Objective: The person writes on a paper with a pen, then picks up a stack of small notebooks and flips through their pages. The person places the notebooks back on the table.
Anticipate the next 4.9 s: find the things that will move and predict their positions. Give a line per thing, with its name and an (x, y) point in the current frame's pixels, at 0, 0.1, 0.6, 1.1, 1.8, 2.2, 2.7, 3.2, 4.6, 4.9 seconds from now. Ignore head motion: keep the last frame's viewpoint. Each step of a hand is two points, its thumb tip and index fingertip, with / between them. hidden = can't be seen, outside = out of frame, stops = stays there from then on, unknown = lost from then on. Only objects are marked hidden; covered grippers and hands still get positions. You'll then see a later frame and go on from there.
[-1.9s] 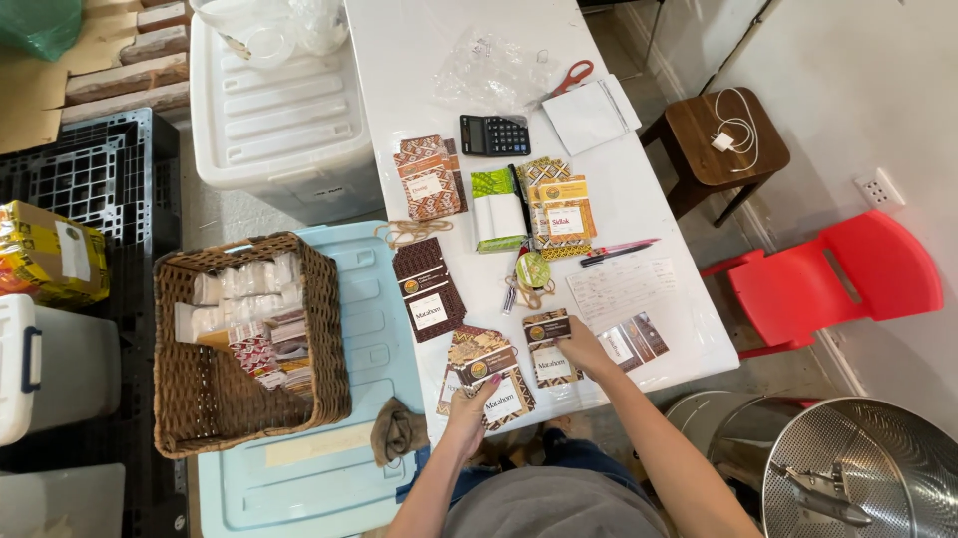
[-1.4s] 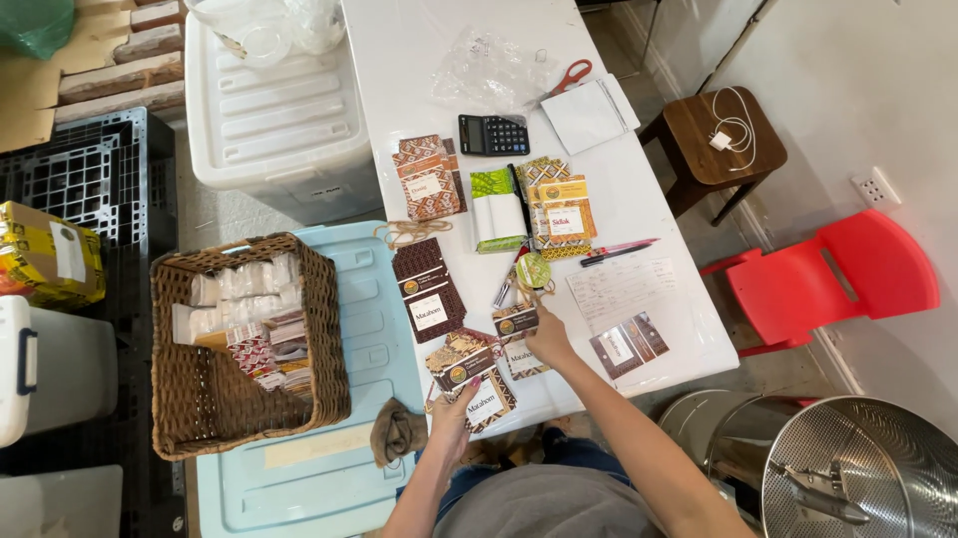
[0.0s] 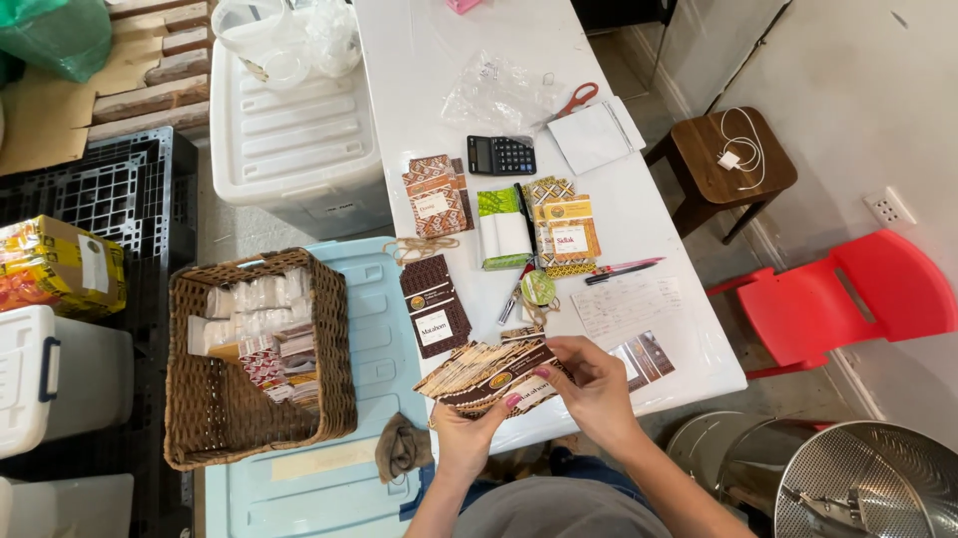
thick stack of brown patterned booklets: (491, 380) (487, 379) (482, 380) (479, 385) (480, 390) (477, 393) (481, 396) (477, 399) (492, 389) (485, 389)
left hand: (518, 395)/(505, 375) (514, 394)/(502, 373) (490, 389)/(488, 377) (496, 398)/(488, 383) (494, 398)/(486, 379) (491, 399)/(486, 387) (488, 403)/(485, 381) (483, 408)/(481, 397) (514, 413)/(503, 402) (507, 403)/(492, 387)
right hand: (538, 369)/(544, 347) (539, 367)/(548, 323) (573, 374)/(549, 396) (546, 390)/(536, 385) (546, 391)/(536, 380) (547, 401)/(538, 378) (547, 395)/(534, 363) (548, 404)/(527, 403) (545, 379)/(548, 375) (537, 388)/(549, 361)

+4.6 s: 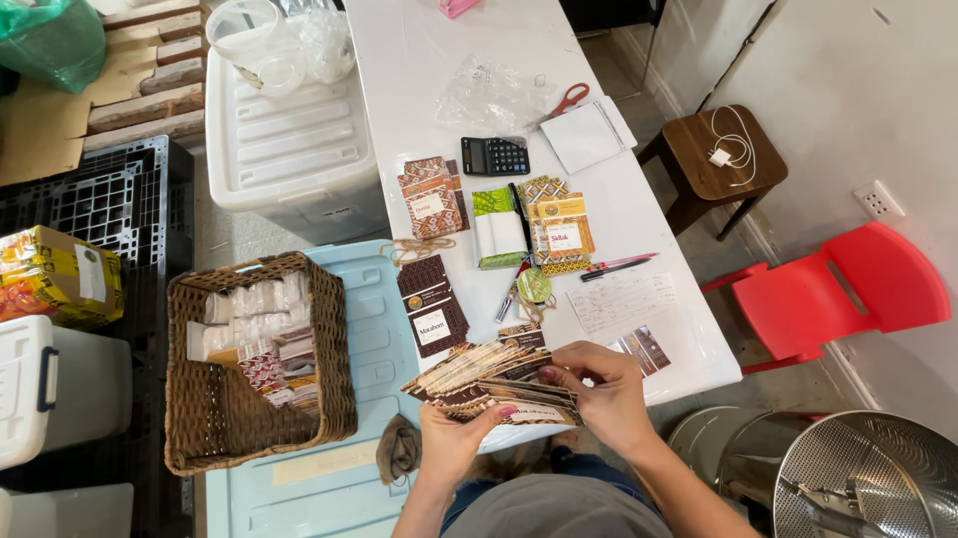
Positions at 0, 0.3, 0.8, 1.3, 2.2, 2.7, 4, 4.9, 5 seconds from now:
thick stack of brown patterned booklets: (491, 384) (484, 384) (480, 385) (477, 389) (478, 402) (479, 402) (472, 395) (470, 385) (469, 384)
left hand: (513, 407)/(502, 397) (506, 398)/(491, 382) (495, 400)/(490, 387) (500, 404)/(495, 402) (474, 410)/(478, 390) (474, 405)/(468, 381) (480, 402)/(480, 390) (484, 397)/(479, 403) (476, 403)/(457, 422)
right hand: (542, 372)/(545, 368) (535, 381)/(546, 354) (538, 390)/(551, 364) (557, 382)/(545, 361) (552, 403)/(533, 363) (549, 406)/(535, 380) (550, 387)/(533, 374) (537, 386)/(525, 358) (536, 385)/(525, 356)

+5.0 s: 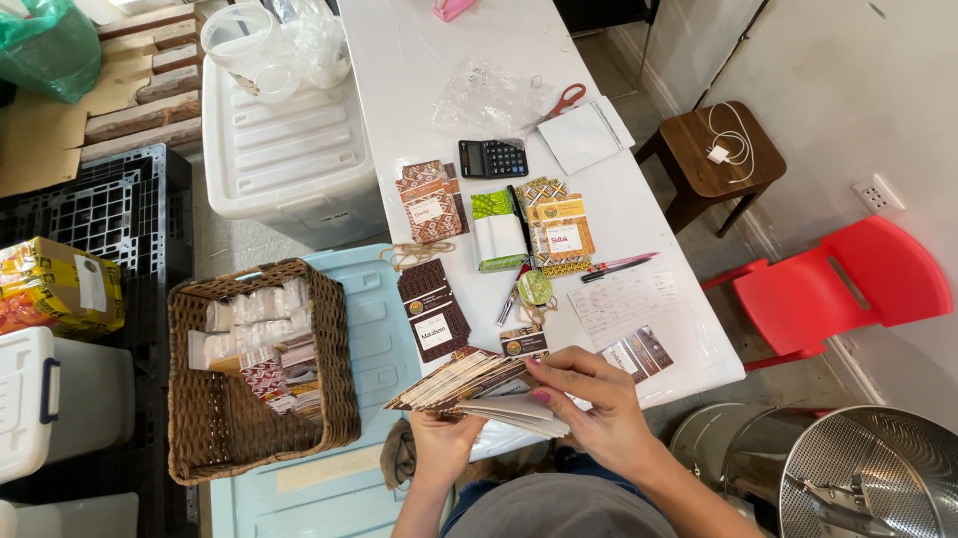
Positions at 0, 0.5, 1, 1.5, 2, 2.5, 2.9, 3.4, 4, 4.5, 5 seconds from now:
thick stack of brown patterned booklets: (472, 390) (471, 392) (476, 398) (478, 403) (471, 393) (475, 390) (489, 378) (477, 373) (467, 371) (469, 370) (431, 368)
thin stack of brown patterned booklets: hidden hidden hidden hidden hidden hidden hidden (534, 383) (532, 385) (536, 386) (561, 360)
left hand: (480, 409)/(461, 428) (484, 406)/(470, 423) (480, 405)/(474, 415) (478, 408)/(474, 379) (488, 403)/(479, 385) (499, 401)/(494, 384) (512, 397)/(501, 375) (491, 390)/(454, 421) (492, 382)/(478, 366) (497, 382)/(485, 392) (444, 375)/(437, 365)
right hand: (539, 390)/(527, 362) (533, 394)/(529, 375) (550, 393)/(534, 395) (539, 405)/(526, 394) (552, 476)/(519, 399) (517, 415)/(541, 404) (529, 374)/(532, 353) (540, 370)/(546, 356) (537, 375)/(550, 366) (536, 366)/(552, 354) (571, 353)/(581, 335)

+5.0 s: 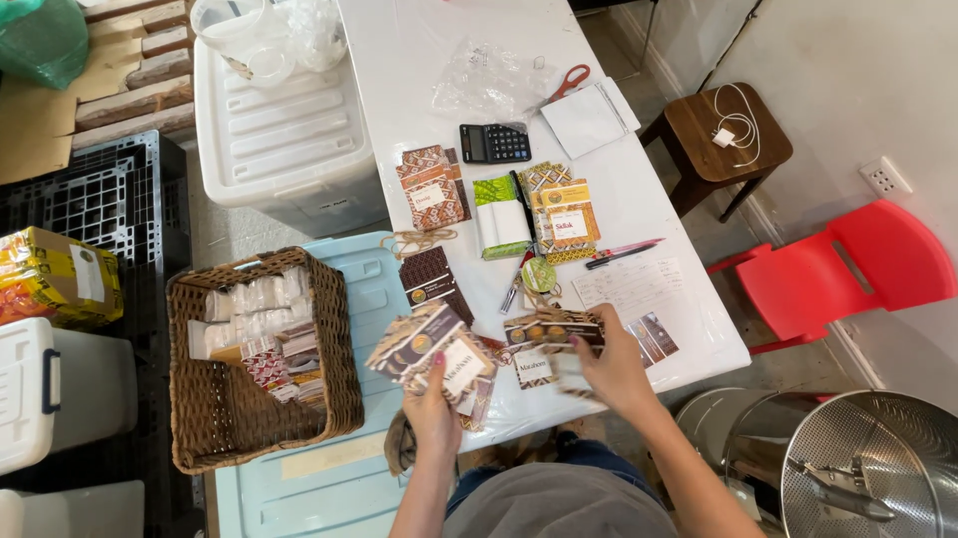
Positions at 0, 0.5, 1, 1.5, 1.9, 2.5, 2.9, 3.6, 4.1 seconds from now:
thick stack of brown patterned booklets: (431, 357) (414, 366) (453, 366) (444, 371) (441, 378) (450, 377) (484, 371) (487, 380) (474, 383)
thin stack of brown patterned booklets: (563, 347) (569, 343) (594, 341) (586, 338) (553, 351) (546, 357) hidden hidden (539, 356)
left hand: (445, 364)/(437, 354) (428, 370)/(420, 362) (464, 369)/(455, 362) (456, 373)/(446, 363) (452, 381)/(440, 372) (462, 379)/(453, 365) (494, 396)/(464, 442) (512, 397)/(499, 383) (499, 389)/(484, 374)
right hand: (572, 340)/(582, 322) (583, 365)/(565, 320) (595, 336)/(607, 327) (584, 338)/(588, 304) (550, 338)/(550, 314) (536, 326)/(541, 301) (516, 355)/(524, 347) (530, 365)/(537, 325) (551, 362)/(541, 358)

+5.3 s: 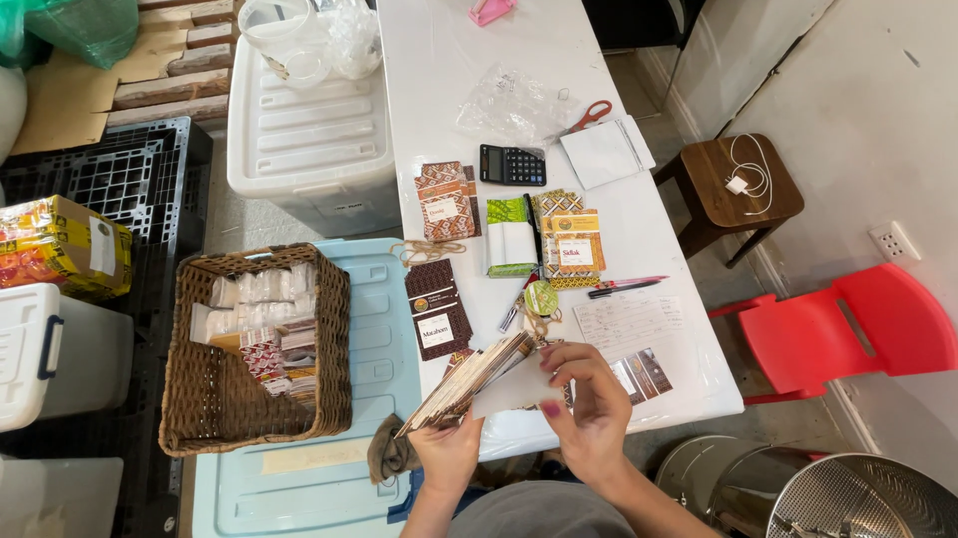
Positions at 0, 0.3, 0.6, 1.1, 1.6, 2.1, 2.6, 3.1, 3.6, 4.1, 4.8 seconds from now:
thick stack of brown patterned booklets: (473, 384) (471, 386) (472, 385) (479, 397) (481, 402) (483, 401) (478, 404) (486, 401) (482, 404) (478, 397) (474, 395)
left hand: (487, 397)/(473, 380) (491, 398)/(476, 377) (486, 396)/(480, 382) (496, 406)/(484, 386) (484, 407)/(474, 385) (500, 414)/(484, 387) (480, 414)/(481, 400) (501, 410)/(492, 393) (497, 404)/(489, 389) (509, 407)/(490, 391) (493, 400)/(482, 384)
right hand: (547, 397)/(552, 390) (544, 363)/(545, 310) (554, 380)/(542, 346) (575, 375)/(537, 349) (580, 394)/(538, 407) (529, 387)/(540, 387) (546, 387)/(553, 380) (535, 390)/(552, 387) (549, 384)/(554, 376) (549, 388)/(558, 379) (549, 383)/(543, 365)

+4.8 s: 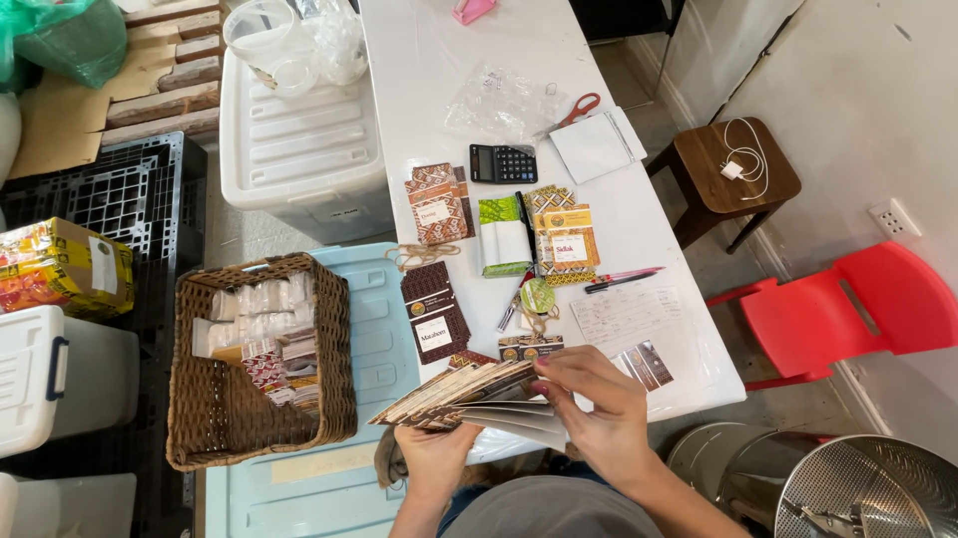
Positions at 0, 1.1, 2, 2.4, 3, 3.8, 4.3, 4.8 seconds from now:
thick stack of brown patterned booklets: (467, 399) (470, 409) (471, 416) (468, 417) (468, 419) (469, 380) (462, 385) (459, 404)
left hand: (488, 402)/(476, 387) (469, 418)/(470, 408) (471, 420)/(469, 422) (471, 417)/(470, 409) (482, 420)/(473, 410) (492, 407)/(490, 393) (475, 400)/(471, 396) (460, 406)/(454, 397)
right hand: (540, 384)/(533, 367) (543, 403)/(532, 380) (544, 409)/(540, 393) (542, 418)/(539, 404) (539, 423)/(538, 393) (516, 410)/(517, 388) (507, 413)/(507, 361) (518, 410)/(516, 370)

